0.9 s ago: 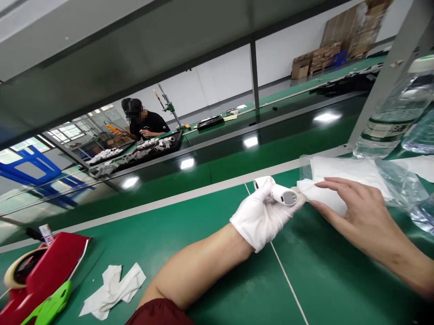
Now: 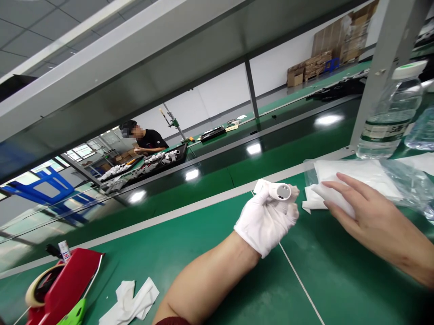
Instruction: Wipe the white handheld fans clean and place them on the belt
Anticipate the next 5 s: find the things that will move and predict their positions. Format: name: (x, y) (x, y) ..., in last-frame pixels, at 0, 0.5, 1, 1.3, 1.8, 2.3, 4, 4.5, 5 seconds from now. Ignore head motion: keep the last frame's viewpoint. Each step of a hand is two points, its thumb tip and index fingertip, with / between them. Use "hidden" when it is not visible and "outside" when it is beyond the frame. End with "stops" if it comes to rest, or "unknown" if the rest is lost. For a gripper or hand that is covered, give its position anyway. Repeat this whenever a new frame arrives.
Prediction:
white handheld fan: (273, 190) (285, 199) (289, 202) (293, 203) (282, 194) (264, 176) (266, 162) (276, 158) (271, 154)
white sponge block: (334, 200) (324, 207) (337, 198) (336, 195) (329, 228) (341, 217) (333, 222) (319, 226) (340, 196)
left hand: (271, 184)/(280, 187) (288, 194)/(298, 194) (294, 199)/(299, 196) (293, 196)/(304, 195) (278, 189)/(291, 191) (276, 185)/(272, 175) (222, 167)/(221, 168) (276, 152)/(275, 156) (284, 147)/(279, 149)
right hand: (330, 204)/(322, 184) (323, 227)/(304, 217) (331, 221)/(321, 203) (335, 215)/(324, 193) (332, 243)/(311, 237) (336, 232)/(330, 219) unknown

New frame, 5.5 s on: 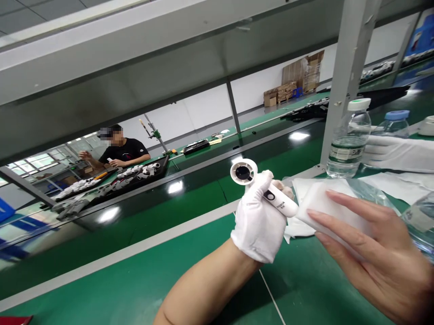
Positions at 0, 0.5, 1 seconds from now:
white sponge block: (332, 215) (327, 208) (334, 205)
left hand: (269, 174)/(270, 180) (275, 181)/(278, 185) (269, 174)/(273, 182)
right hand: (322, 234)/(313, 214) (324, 232)/(309, 211) (328, 220)/(314, 197)

